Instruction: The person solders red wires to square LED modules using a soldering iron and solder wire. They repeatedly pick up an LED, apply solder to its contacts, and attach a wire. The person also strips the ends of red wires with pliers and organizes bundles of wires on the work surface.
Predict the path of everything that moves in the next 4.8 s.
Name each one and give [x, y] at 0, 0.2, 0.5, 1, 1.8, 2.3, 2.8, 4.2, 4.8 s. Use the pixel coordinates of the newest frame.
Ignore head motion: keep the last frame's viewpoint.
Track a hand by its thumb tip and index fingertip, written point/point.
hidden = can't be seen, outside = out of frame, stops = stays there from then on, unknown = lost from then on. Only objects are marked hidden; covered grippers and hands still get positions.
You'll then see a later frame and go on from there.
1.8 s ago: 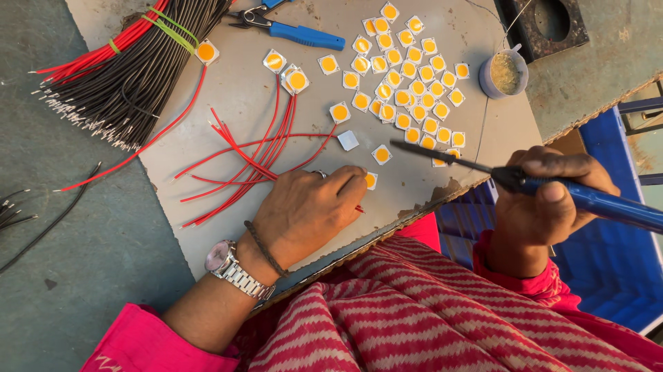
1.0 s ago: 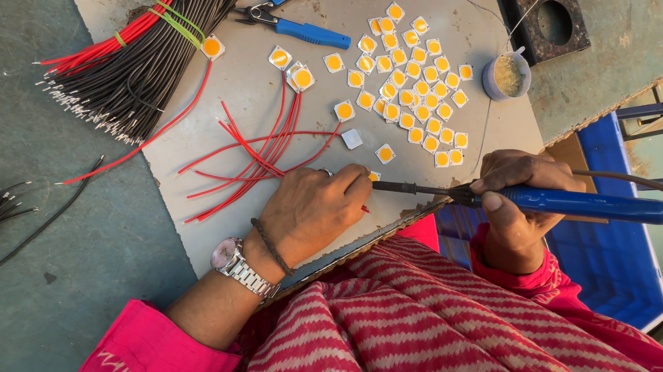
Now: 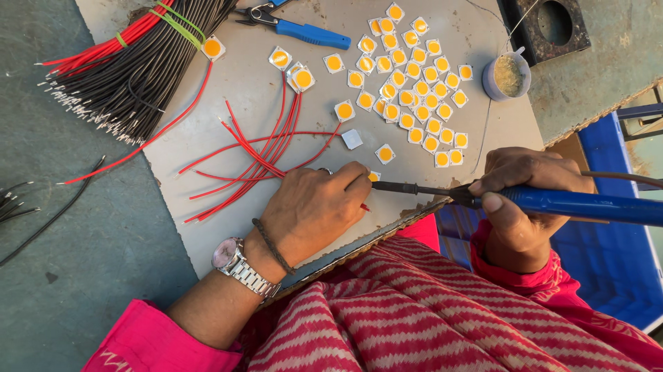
blue soldering iron: [518, 198] [518, 200] [518, 200] [531, 189] [526, 195] [474, 133] [413, 150] [413, 149] [561, 169]
bunch of LED modules with red wires: [276, 143] [276, 143] [276, 143] [276, 143] [276, 143] [276, 143] [260, 130] [282, 145] [282, 145]
square yellow LED module: [373, 178] [373, 178] [373, 178] [372, 181] [373, 181] [372, 181] [334, 87] hidden hidden
square yellow LED module: [385, 154] [385, 154] [385, 154] [385, 154] [385, 154] [385, 154] [381, 172] [373, 176] [368, 177]
left hand: [360, 209]/[357, 189] [359, 207]/[357, 191] [362, 208]/[358, 191] [358, 209]/[357, 193] [356, 207]/[357, 192] [360, 201]/[356, 190] [333, 139]/[330, 125] [360, 203]/[355, 186] [353, 202]/[350, 192]
right hand: [489, 196]/[492, 187] [487, 195]/[485, 185] [483, 199]/[481, 188] [517, 186]/[518, 177] [512, 195]/[508, 187] [461, 155]/[466, 138] [380, 185]/[398, 156] [376, 189]/[404, 156] [596, 187]/[589, 160]

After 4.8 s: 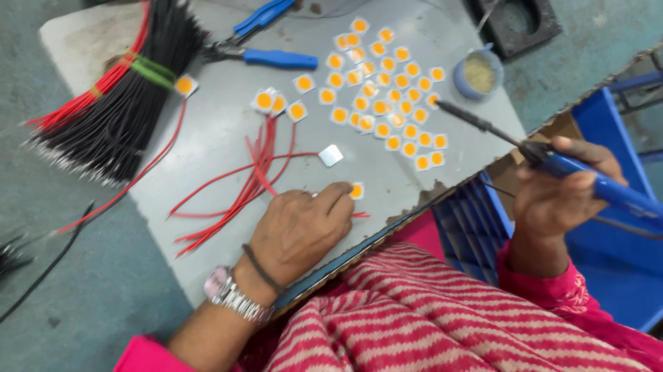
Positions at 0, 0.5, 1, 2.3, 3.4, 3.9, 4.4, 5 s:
blue soldering iron: [549, 162] [617, 178] [611, 164] [538, 173] [511, 198] [505, 196] [516, 188] [506, 190]
red wire: [358, 215] [346, 222] [348, 222] [365, 216] stops
right hand: [585, 178]/[577, 149] [610, 170]/[600, 170] [593, 157]/[585, 161] [553, 169]/[538, 162] [477, 198]/[477, 192] [474, 196]/[471, 188] [502, 189]/[496, 181] [470, 191]/[468, 184]

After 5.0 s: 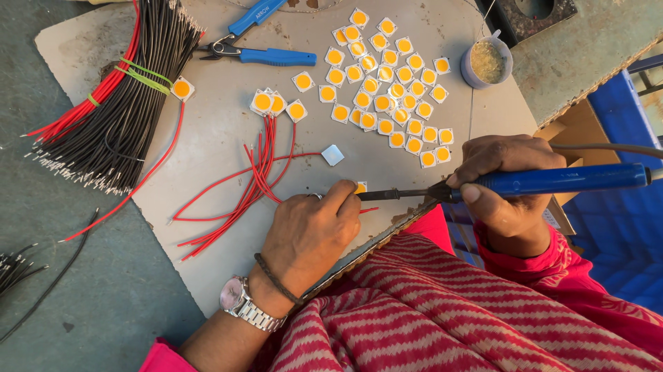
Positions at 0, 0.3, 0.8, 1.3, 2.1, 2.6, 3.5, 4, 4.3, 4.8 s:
blue soldering iron: [502, 185] [507, 182] [516, 152] [353, 89] [398, 157] [388, 149] [373, 179] [417, 193] [488, 202] [475, 214]
square yellow LED module: [360, 188] [358, 189] [358, 185] [264, 136] [279, 163] [291, 184] stops
square yellow LED module: hidden hidden hidden hidden [355, 185] [352, 178] [347, 205] stops
red wire: [367, 211] [366, 211] [364, 206] [253, 156] [316, 173] [334, 204] [343, 244] [338, 233] [341, 236] [346, 234]
left hand: [349, 213]/[345, 208] [348, 213]/[344, 208] [350, 212]/[344, 206] [259, 156]/[249, 154] [306, 188]/[306, 171] [332, 209]/[327, 204] [336, 238]/[328, 231] [333, 230]/[329, 215] [332, 227]/[325, 219] [331, 226]/[324, 224]
right hand: [466, 187]/[465, 180] [492, 182]/[487, 177] [518, 149]/[504, 136] [358, 134]/[340, 101] [377, 197]/[387, 177] [367, 190]/[377, 165] [357, 218]/[369, 202] [416, 226]/[416, 182] [511, 203]/[513, 189] [450, 209]/[453, 202]

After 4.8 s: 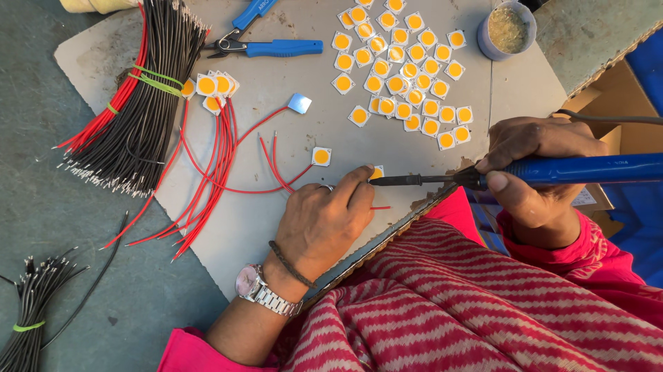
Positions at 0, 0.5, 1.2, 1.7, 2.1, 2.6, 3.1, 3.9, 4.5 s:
blue soldering iron: [518, 174] [517, 181] [516, 175] [532, 149] [397, 107] [408, 126] [408, 130] [481, 138] [510, 171]
square yellow LED module: [376, 174] [376, 173] [376, 172] [376, 173] [363, 148] [373, 140] [377, 137] stops
square yellow LED module: [359, 116] [359, 116] [359, 116] [359, 116] [357, 112] [375, 156] [372, 163] [370, 173] [369, 174]
red wire: [378, 208] [379, 207] [380, 203] [381, 203] [372, 195] [361, 184] [350, 173] hidden hidden
left hand: [362, 200]/[355, 198] [363, 200]/[357, 196] [360, 199]/[359, 195] [365, 202]/[360, 197] [355, 181]/[346, 172] [336, 167]/[333, 159] [349, 183]/[342, 175] [355, 196]/[352, 190] [355, 198]/[353, 189]
right hand: [490, 171]/[492, 164] [484, 178]/[492, 174] [481, 176]/[489, 169] [534, 145]/[531, 133] [398, 136]/[389, 118] [383, 169]/[400, 137] [379, 171]/[393, 143] [495, 167]/[493, 123] [491, 168]/[488, 166]

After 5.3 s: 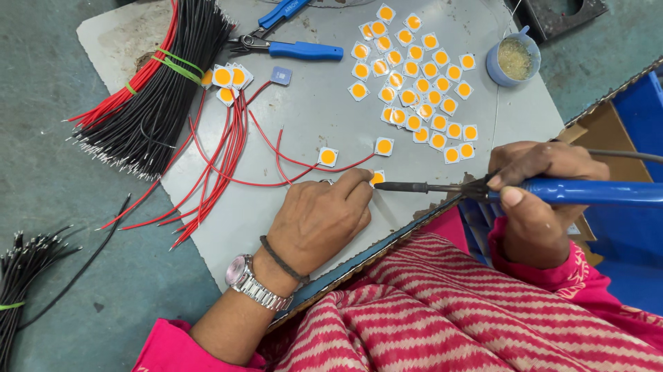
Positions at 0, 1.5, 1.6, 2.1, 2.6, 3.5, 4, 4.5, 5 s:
blue soldering iron: [518, 190] [521, 185] [522, 183] [526, 177] [594, 156] [572, 104] [499, 84] [466, 83] [475, 89]
bunch of LED modules with red wires: [231, 151] [231, 151] [231, 151] [231, 151] [231, 151] [231, 151] [268, 59] [260, 63] [290, 104]
square yellow LED module: [377, 179] [379, 176] [379, 176] [379, 176] [322, 94] [408, 78] hidden hidden hidden
left hand: [362, 203]/[360, 193] [363, 200]/[364, 189] [364, 201]/[364, 190] [363, 200]/[361, 193] [303, 125]/[300, 120] [385, 91]/[381, 80] [319, 84]/[314, 76] [300, 62]/[232, 59] [322, 128]/[296, 101]
right hand: [509, 190]/[503, 182] [505, 181]/[501, 174] [513, 180]/[508, 174] [542, 176]/[530, 174] [646, 168]/[617, 156] [610, 104]/[593, 105] [524, 84]/[515, 88] [475, 79]/[471, 80] [480, 85]/[475, 86]

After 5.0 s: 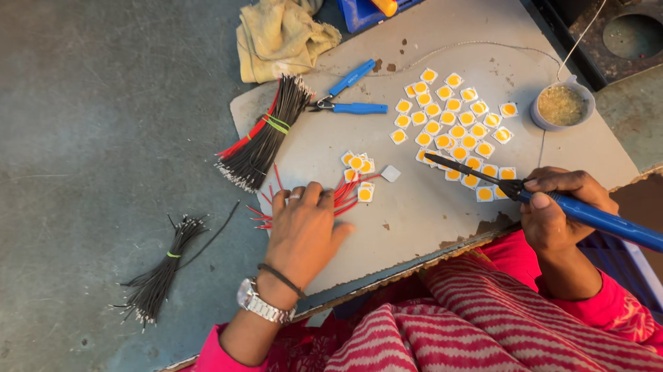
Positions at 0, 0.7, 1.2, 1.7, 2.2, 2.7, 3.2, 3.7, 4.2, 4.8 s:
blue soldering iron: [539, 196] [554, 203] [603, 172] [622, 159] [611, 150] outside hidden hidden hidden hidden
bundle of red and black wires: [265, 134] [265, 134] [265, 134] [265, 134] [265, 134] [236, 138] [184, 168] [288, 207] [317, 210] [292, 190]
bunch of LED modules with red wires: [329, 198] [319, 178] [322, 38] [435, 35] [417, 37] [404, 39] stops
left hand: [350, 228]/[330, 199] [331, 185]/[319, 181] [385, 26]/[354, 45] [430, 48]/[422, 31] [255, 150]/[241, 138] [275, 136]/[223, 97] [172, 142]/[174, 132] [292, 188]/[303, 172] [323, 196]/[332, 173] [287, 177]/[300, 159]
right hand: [543, 195]/[541, 191] [568, 213]/[568, 194] [598, 220]/[621, 184] [612, 207]/[639, 174] [603, 191]/[629, 149] outside unknown

